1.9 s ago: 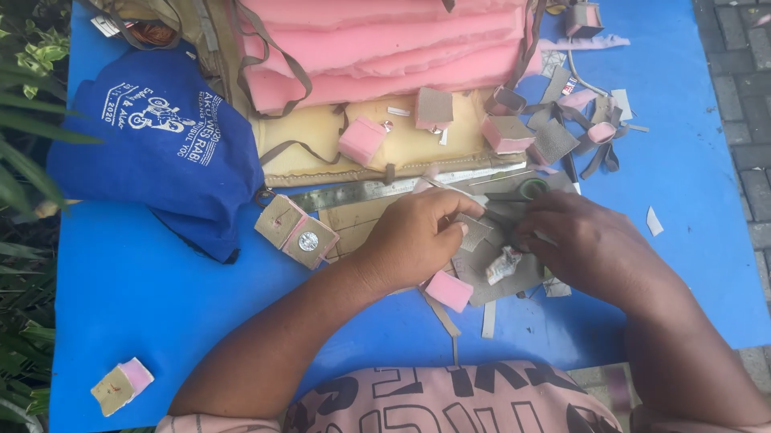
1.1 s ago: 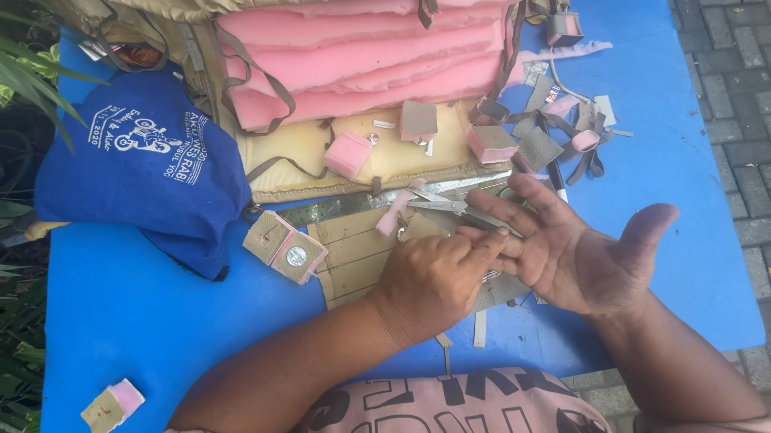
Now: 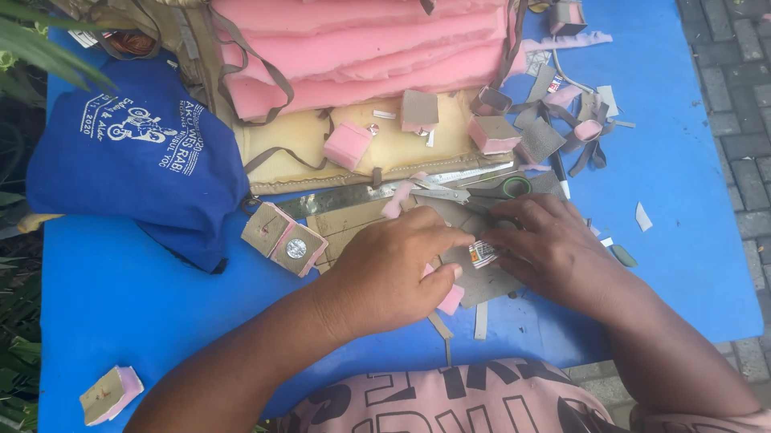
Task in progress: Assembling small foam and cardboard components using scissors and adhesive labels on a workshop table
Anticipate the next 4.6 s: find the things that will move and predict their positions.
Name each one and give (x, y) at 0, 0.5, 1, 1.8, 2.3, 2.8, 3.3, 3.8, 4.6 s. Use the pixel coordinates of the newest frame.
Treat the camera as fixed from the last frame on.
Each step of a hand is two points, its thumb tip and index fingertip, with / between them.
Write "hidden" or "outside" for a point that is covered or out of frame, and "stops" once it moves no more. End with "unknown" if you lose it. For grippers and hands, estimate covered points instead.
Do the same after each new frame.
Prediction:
green-handled scissors: (467, 197) (467, 197) (467, 197) (467, 197) (472, 201) (491, 212) (510, 225) (487, 229) (496, 203)
small printed glue tube: (484, 253) (507, 230) (513, 231) (492, 223) (435, 179) (410, 152) (422, 159) (450, 189) (475, 227)
left hand: (450, 269)/(472, 241) (496, 265)/(492, 260) (484, 241)/(488, 260) (480, 236)/(481, 246) (426, 189)/(435, 194) (406, 161)/(407, 179) (410, 171)/(416, 181) (436, 197)/(440, 214) (475, 234)/(470, 215)
right hand: (497, 260)/(486, 239) (510, 235)/(501, 235) (515, 221)/(502, 221) (548, 210)/(501, 197) (507, 238)/(519, 194) (532, 245)/(543, 239) (524, 286)/(527, 258) (505, 279)/(538, 266) (535, 237)/(542, 239)

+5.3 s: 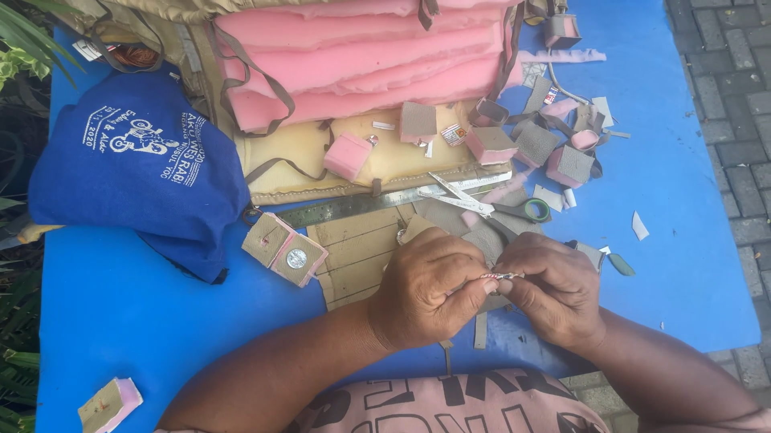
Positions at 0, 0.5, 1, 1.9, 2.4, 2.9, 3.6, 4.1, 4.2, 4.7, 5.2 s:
small printed glue tube: (502, 277) (498, 264) (513, 226) (512, 228) (515, 230) (522, 227) (517, 246) (514, 260) (513, 261) (508, 271) (513, 262)
pink foam block: (405, 277) (405, 277) (405, 277) (417, 275) (431, 243) (452, 228) (475, 255) (481, 247) (483, 250) stops
cardboard-topped foam block: hidden hidden (437, 242) (417, 221) stops
left hand: (492, 276)/(484, 288) (485, 259)/(484, 265) (425, 255)/(441, 230) (408, 285)/(417, 264) (433, 251)/(457, 209) (448, 229)/(465, 197) (469, 282)/(488, 229) (483, 275)/(488, 225) (479, 270)/(492, 225) (478, 274)/(493, 232) (478, 277)/(495, 233)
right hand: (497, 277)/(493, 272) (494, 270)/(495, 255) (519, 240)/(514, 232) (522, 236)/(514, 228) (528, 237)/(518, 229) (533, 239)/(522, 230) (529, 258)/(528, 246) (519, 278)/(525, 268) (516, 279)/(515, 268) (511, 288)/(507, 279) (517, 279)/(514, 270)

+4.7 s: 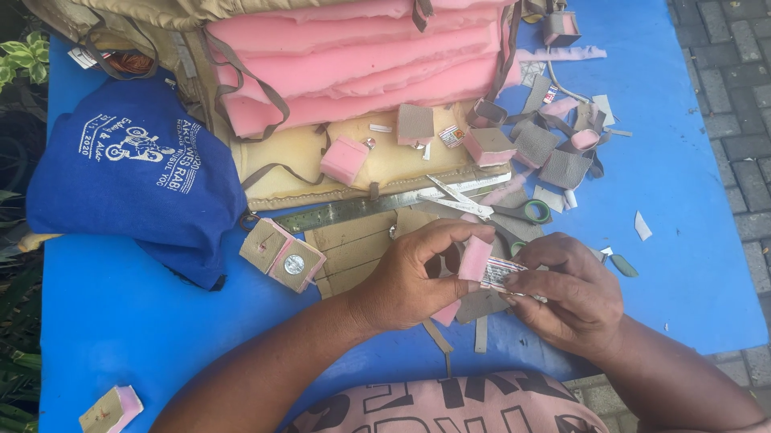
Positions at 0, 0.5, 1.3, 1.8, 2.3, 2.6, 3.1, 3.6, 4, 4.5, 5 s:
small printed glue tube: (505, 274) (509, 265) (518, 269) (531, 268) (522, 260) (522, 250) (523, 248) (510, 252) (471, 293) stops
pink foam block: (476, 259) (477, 260) (468, 241) (477, 252) (478, 257) (481, 263) (480, 262) (448, 222) (439, 215) (454, 227) (482, 248)
grey fabric square: hidden hidden hidden hidden hidden hidden hidden hidden (478, 250) (507, 261) (519, 231)
left hand: (475, 277)/(489, 235) (475, 280)/(491, 236) (471, 269)/(478, 206) (479, 276)/(485, 221) (479, 269)/(482, 230) (482, 270)/(488, 240) (478, 268)/(487, 240) (457, 248)/(454, 194) (441, 238)/(450, 195) (450, 247)/(461, 191) (472, 266)/(484, 220)
right hand: (508, 291)/(504, 282) (514, 282)/(512, 273) (523, 275)/(520, 264) (519, 263)/(517, 263) (514, 255)/(513, 256) (514, 249)/(511, 249) (513, 247)/(512, 248) (513, 260)/(498, 233) (487, 266)/(489, 257) (526, 279)/(528, 280) (532, 242)/(533, 236)

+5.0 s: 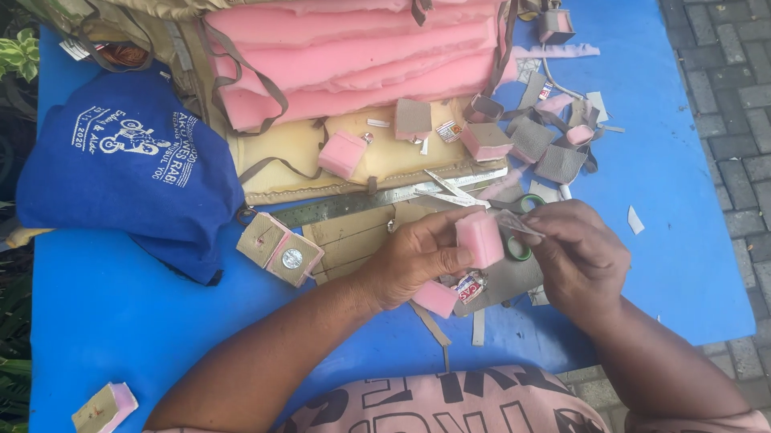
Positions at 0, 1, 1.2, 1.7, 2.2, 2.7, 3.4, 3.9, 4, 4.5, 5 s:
pink foam block: (479, 239) (471, 228) (468, 225) (466, 222) (458, 226) (483, 245) (368, 223) (345, 210) stops
grey fabric square: (516, 224) (489, 236) (485, 234) (476, 230) (466, 234) (481, 254) hidden hidden hidden hidden hidden
left hand: (470, 258)/(482, 213) (476, 259)/(485, 208) (471, 253)/(478, 205) (463, 244)/(467, 208) (454, 230)/(464, 205) (473, 253)/(474, 224) (368, 223)/(354, 210) (484, 256)/(483, 263) (488, 252)/(480, 264) (481, 250)/(481, 254) (488, 252)/(465, 254)
right hand: (529, 233)/(530, 227) (515, 243)/(482, 246) (528, 243)/(491, 243) (503, 250)/(478, 251) (475, 300)/(485, 210) (491, 271)/(489, 218) (612, 196)/(498, 180) (616, 223)/(480, 191) (624, 227)/(477, 188) (633, 220)/(485, 185) (640, 238)/(486, 191)

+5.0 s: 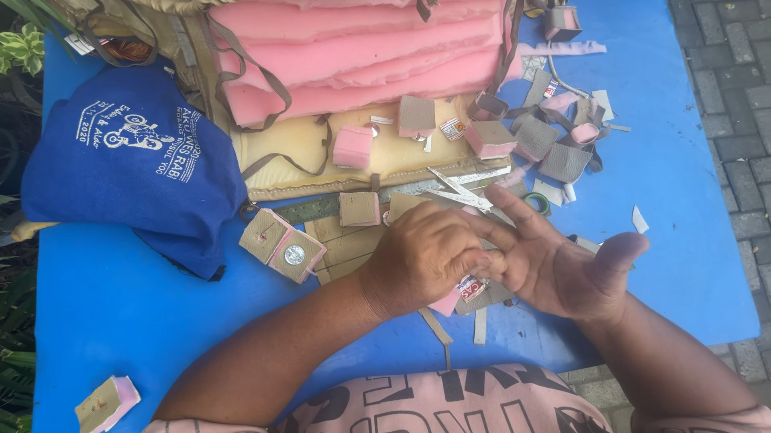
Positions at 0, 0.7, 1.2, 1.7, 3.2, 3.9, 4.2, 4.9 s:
pink foam block: (445, 302) (445, 302) (437, 297) (449, 263) (472, 226) (479, 228) stops
grey fabric square: hidden hidden (492, 241) (478, 222) (489, 229) (480, 238) (484, 234) (488, 240)
left hand: (490, 252)/(467, 253) (411, 227)/(425, 221) (435, 272)/(440, 256) (464, 262)/(467, 236) (474, 247)/(478, 218) (464, 232)/(471, 218) (467, 227)/(477, 214) (461, 231)/(480, 216)
right hand: (644, 239)/(488, 191) (495, 232)/(482, 223) (508, 227)/(494, 221) (496, 236)/(492, 219) (488, 244)/(490, 226) (493, 245)/(494, 208) (495, 234)/(499, 202) (488, 252)/(496, 216)

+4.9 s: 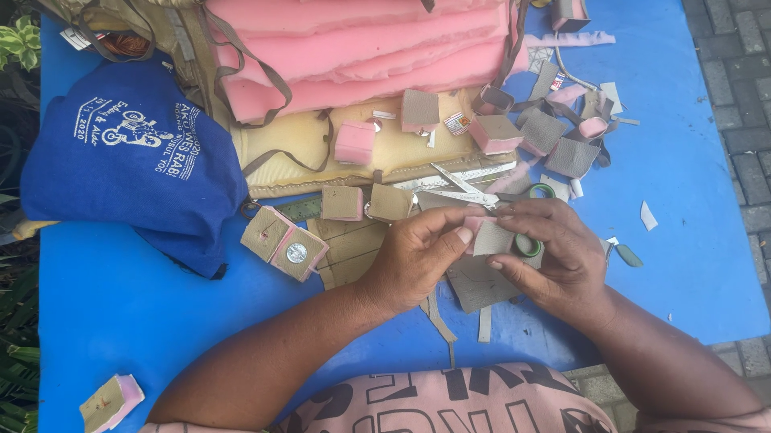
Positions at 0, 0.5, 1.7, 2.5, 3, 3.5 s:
green-handled scissors: (494, 201) (494, 201) (494, 201) (514, 206) (478, 240) (473, 245)
pink foam block: (484, 232) (487, 233) (391, 163) (390, 165) (421, 184) (422, 192)
grey fabric square: (492, 238) (489, 243) (390, 174) (387, 174) (418, 193) (418, 201)
left hand: (464, 228)/(483, 213) (477, 239)/(479, 219) (402, 177)/(392, 152) (395, 177)/(394, 152) (428, 199)/(424, 172) (427, 208)/(425, 185)
right hand: (492, 250)/(500, 214) (500, 247)/(502, 199) (532, 236)/(537, 197) (548, 248)/(550, 248) (478, 313)/(488, 270) (472, 299)/(494, 277)

